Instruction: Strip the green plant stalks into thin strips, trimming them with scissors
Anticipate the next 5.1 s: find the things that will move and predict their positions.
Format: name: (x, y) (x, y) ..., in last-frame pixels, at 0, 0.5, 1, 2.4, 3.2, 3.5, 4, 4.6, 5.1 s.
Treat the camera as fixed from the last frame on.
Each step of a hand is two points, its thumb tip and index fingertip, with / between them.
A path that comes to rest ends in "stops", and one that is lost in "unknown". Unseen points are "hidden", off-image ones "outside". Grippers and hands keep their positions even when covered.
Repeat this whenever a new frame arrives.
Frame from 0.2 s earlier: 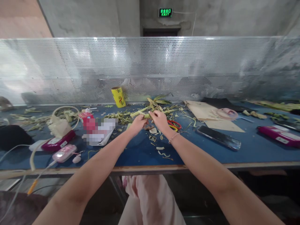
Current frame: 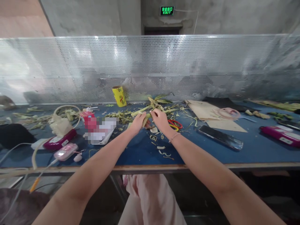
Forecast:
thin pale green husk strip: (147, 117) (146, 115) (144, 115) (146, 115) (142, 115) (141, 115) (140, 114) (144, 117) (145, 116)
left hand: (146, 112)/(149, 120) (145, 112)/(145, 120) (140, 109)/(141, 117) (146, 112)/(145, 118) (139, 109)/(138, 114) (136, 108)/(136, 113) (135, 107)/(135, 112) (143, 112)/(143, 115) (144, 113)/(144, 115)
right hand: (151, 111)/(154, 117) (149, 113)/(152, 118) (147, 111)/(150, 116) (148, 112)/(150, 119) (145, 113)/(146, 118) (144, 114)/(144, 118) (145, 115)/(144, 119) (145, 112)/(148, 122) (146, 115)/(149, 121)

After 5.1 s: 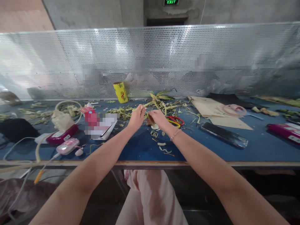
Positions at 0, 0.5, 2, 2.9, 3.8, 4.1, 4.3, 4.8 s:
thin pale green husk strip: (146, 112) (146, 109) (146, 113) (150, 108) (149, 112) (149, 112) (148, 113) (148, 107)
left hand: (145, 109)/(145, 112) (146, 107)/(145, 112) (148, 108)/(147, 113) (150, 113)/(149, 114) (151, 116)/(147, 119) (151, 117)/(149, 120) (153, 118)/(149, 118) (147, 109)/(150, 111)
right hand: (147, 111)/(149, 117) (149, 110)/(151, 114) (148, 109)/(151, 114) (150, 112)/(157, 114) (150, 110)/(155, 114) (151, 110)/(156, 114) (153, 108)/(157, 114) (153, 106)/(156, 112)

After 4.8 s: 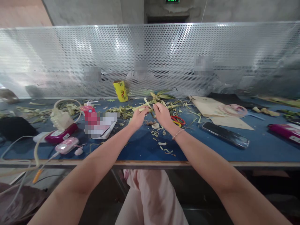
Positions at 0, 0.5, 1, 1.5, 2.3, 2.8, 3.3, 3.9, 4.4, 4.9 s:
thin pale green husk strip: (149, 106) (151, 111) (151, 108) (152, 110) (148, 111) (148, 111) (151, 110) (152, 109) (156, 109) (161, 107)
left hand: (148, 108)/(151, 111) (152, 115)/(150, 112) (152, 113)/(153, 109) (153, 111)/(151, 116) (149, 112)/(146, 114) (148, 113)/(145, 114) (148, 112)/(146, 114) (151, 121)/(149, 109) (152, 120)/(150, 115) (154, 119)/(153, 116)
right hand: (154, 105)/(157, 111) (157, 104)/(158, 110) (156, 106)/(158, 112) (154, 107)/(156, 113) (154, 110)/(151, 111) (149, 111)/(152, 116) (150, 111)/(151, 115) (151, 108)/(152, 112) (154, 106)/(154, 108) (160, 104)/(160, 107)

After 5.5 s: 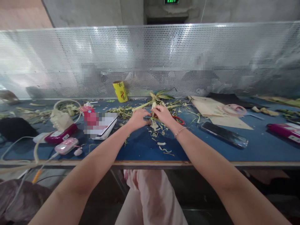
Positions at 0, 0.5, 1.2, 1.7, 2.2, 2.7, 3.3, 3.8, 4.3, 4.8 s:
thin pale green husk strip: (154, 108) (151, 109) (151, 110) (150, 113) (151, 111) (160, 104) (151, 107) (136, 100) (134, 105) hidden
left hand: (149, 121)/(151, 117) (150, 118)/(150, 119) (151, 118)/(147, 122) (150, 121)/(150, 122) (147, 122)/(151, 121) (144, 116)/(149, 114) (154, 122)/(153, 116) (138, 105)/(137, 103) (136, 108)/(136, 108) (132, 120)/(133, 116)
right hand: (152, 109)/(152, 113) (152, 108)/(151, 111) (153, 109)/(152, 111) (151, 111)/(151, 115) (153, 109)/(153, 113) (162, 104)/(161, 107) (153, 108)/(153, 111) (162, 112)/(158, 112) (158, 117)/(157, 119) (157, 116)/(156, 118)

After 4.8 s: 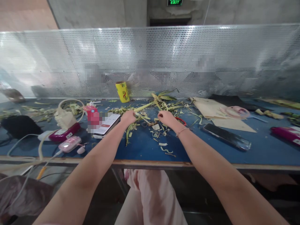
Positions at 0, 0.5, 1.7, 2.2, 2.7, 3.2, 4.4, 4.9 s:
broad tapered green leaf: (128, 133) (128, 131) (140, 124) (145, 123) (142, 122) (144, 128) (151, 132) (149, 132)
left hand: (134, 120)/(135, 117) (134, 120)/(136, 117) (149, 114)/(151, 107) (150, 114)/(149, 114) (147, 114)/(143, 113) (150, 119)/(147, 117) (152, 120)/(148, 123) (150, 119)/(147, 121)
right hand: (159, 117)/(158, 119) (159, 116)/(158, 118) (147, 112)/(148, 113) (148, 116)/(150, 116) (152, 114)/(152, 115) (148, 117)/(150, 118) (149, 121)/(150, 118) (149, 121)/(151, 119)

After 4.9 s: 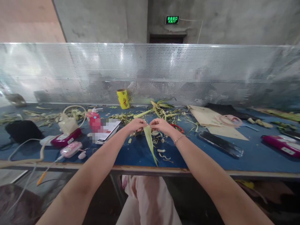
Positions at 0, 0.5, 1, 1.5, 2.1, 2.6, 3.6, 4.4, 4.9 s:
broad tapered green leaf: (149, 138) (146, 131) (147, 131) (154, 133) (157, 131) (157, 134) stops
long pale green stalk: (143, 114) (143, 114) (143, 114) (146, 112) (151, 109) (160, 104) (152, 134) (149, 133) (135, 126)
red and yellow handled scissors: (177, 128) (177, 128) (177, 128) (177, 128) (177, 128) (177, 128) (177, 128) (172, 129) (171, 128)
left hand: (149, 125)/(147, 128) (140, 116)/(141, 117) (135, 116)/(139, 115) (136, 120)/(137, 119) (140, 115)/(141, 115) (154, 120)/(153, 117) (143, 116)/(145, 118) (149, 114)/(145, 110) (144, 113)/(142, 106)
right hand: (149, 127)/(150, 126) (155, 122)/(155, 121) (158, 125)/(155, 125) (159, 124)/(157, 126) (161, 120)/(157, 122) (155, 115)/(156, 115) (151, 118)/(151, 123) (166, 124)/(168, 125) (169, 127)/(171, 128)

